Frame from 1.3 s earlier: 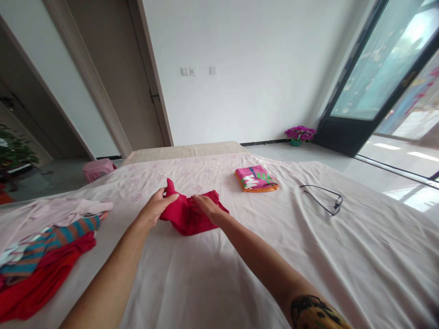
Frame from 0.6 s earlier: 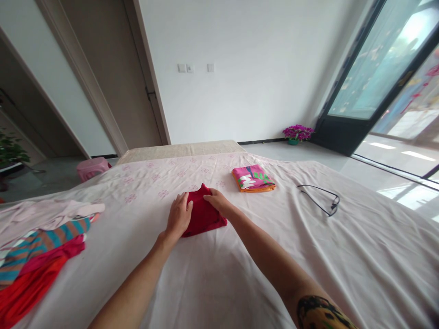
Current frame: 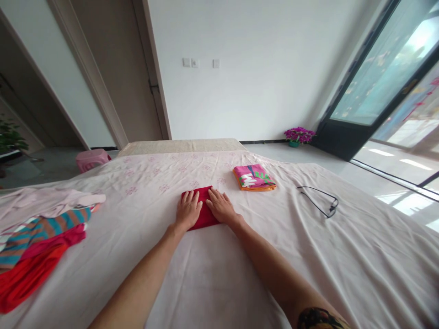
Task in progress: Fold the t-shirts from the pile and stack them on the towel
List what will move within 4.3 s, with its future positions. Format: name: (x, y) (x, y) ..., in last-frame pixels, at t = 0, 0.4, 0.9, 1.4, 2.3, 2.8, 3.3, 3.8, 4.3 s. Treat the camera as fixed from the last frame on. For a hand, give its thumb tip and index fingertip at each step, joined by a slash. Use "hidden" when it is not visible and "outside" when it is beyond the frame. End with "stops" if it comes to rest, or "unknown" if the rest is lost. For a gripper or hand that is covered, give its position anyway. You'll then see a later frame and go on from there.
red t-shirt: (204, 207) (199, 206) (199, 203) (198, 202) (203, 204) (202, 206) (185, 212) (175, 205) (179, 208)
left hand: (200, 202)/(198, 192) (181, 217)/(179, 210) (185, 221)/(186, 222) (189, 225)/(189, 226) (204, 218)/(194, 200) unknown
right hand: (207, 200)/(207, 190) (204, 221)/(205, 223) (197, 225)/(200, 227) (199, 222)/(199, 226) (211, 199)/(212, 190) (218, 211)/(219, 197) (196, 196)/(193, 190) (185, 201)/(182, 193) unknown

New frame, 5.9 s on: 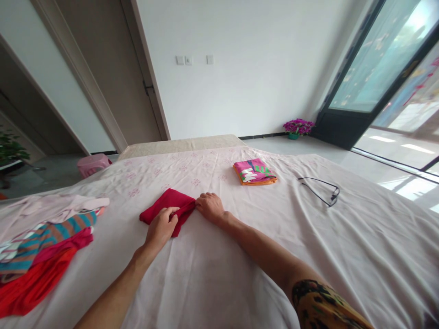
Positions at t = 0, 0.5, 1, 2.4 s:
left hand: (175, 214)/(178, 209) (179, 221)/(184, 214) (182, 228)/(188, 221) (165, 240)/(175, 234)
right hand: (197, 205)/(197, 206) (197, 201)/(197, 200) (199, 202)/(194, 204) (172, 199)/(179, 202)

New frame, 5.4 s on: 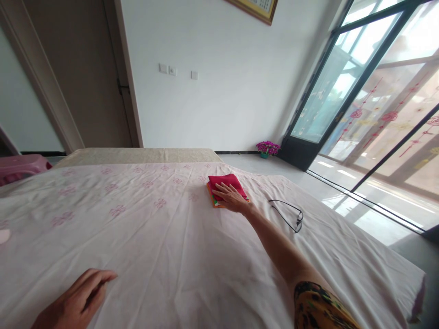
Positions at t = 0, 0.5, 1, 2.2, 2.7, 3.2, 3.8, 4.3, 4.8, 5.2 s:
pink t-shirt with butterfly print: hidden hidden hidden hidden hidden (80, 256) (98, 245) (90, 256) (103, 248) (115, 253)
right hand: (219, 202)/(213, 190) (213, 185)/(213, 178) (213, 189)/(212, 182) (183, 226)/(181, 215) (183, 228)/(181, 217) (187, 223)/(184, 218) (186, 225)/(183, 217) (165, 247)/(165, 233) (194, 193)/(194, 192) (210, 185)/(208, 183)

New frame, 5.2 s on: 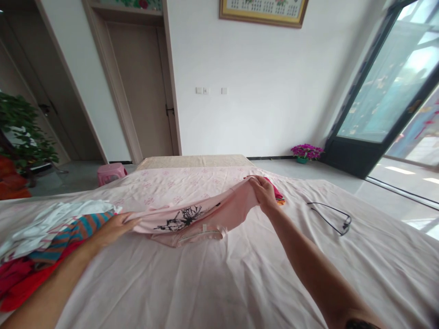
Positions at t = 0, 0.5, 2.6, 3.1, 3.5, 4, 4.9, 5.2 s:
pink t-shirt with butterfly print: (191, 219) (177, 194) (179, 220) (190, 165) (186, 195) (186, 195) (188, 204) (189, 203)
right hand: (251, 179)/(249, 179) (235, 144)/(235, 141) (222, 188)/(222, 188) (235, 158)/(233, 157) (235, 202)/(233, 202) (223, 221)/(221, 210) (236, 198)/(236, 202) (225, 193)/(228, 194)

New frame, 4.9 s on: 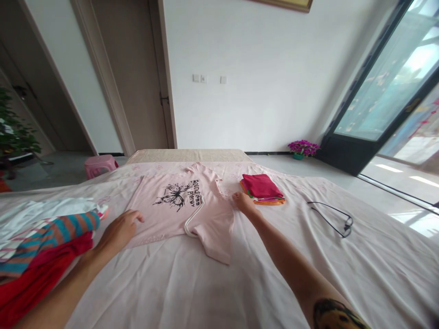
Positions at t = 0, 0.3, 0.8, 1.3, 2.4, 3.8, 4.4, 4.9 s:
pink t-shirt with butterfly print: (182, 203) (184, 202) (184, 202) (181, 202) (179, 203) (174, 202) (179, 201) (179, 212)
left hand: (131, 224)/(141, 221) (150, 214)/(152, 206) (150, 215)/(150, 206) (150, 216)/(149, 206) (151, 216)/(150, 206) (196, 222)/(195, 211) (127, 241)/(138, 237) (137, 244)/(136, 244)
right hand: (235, 196)/(234, 201) (223, 191)/(226, 191) (229, 187)/(231, 189) (219, 192)/(221, 185) (208, 191)/(204, 184) (224, 211)/(220, 204) (235, 216)/(225, 211) (245, 222)/(235, 220)

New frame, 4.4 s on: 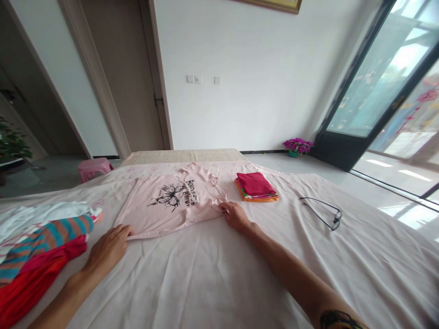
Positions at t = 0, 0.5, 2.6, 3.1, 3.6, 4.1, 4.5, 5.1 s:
pink t-shirt with butterfly print: (173, 201) (172, 212) (166, 217) (169, 215) (171, 223) (174, 227) (172, 227) (176, 225)
left hand: (121, 243)/(132, 239) (131, 245)/(131, 245) (119, 224)/(118, 222) unknown
right hand: (228, 214)/(219, 210) (238, 219)/(228, 217) (203, 187)/(203, 188) (225, 207)/(230, 210) (237, 218)/(240, 220) (224, 204)/(224, 203) (208, 195)/(211, 198) (222, 202)/(218, 195)

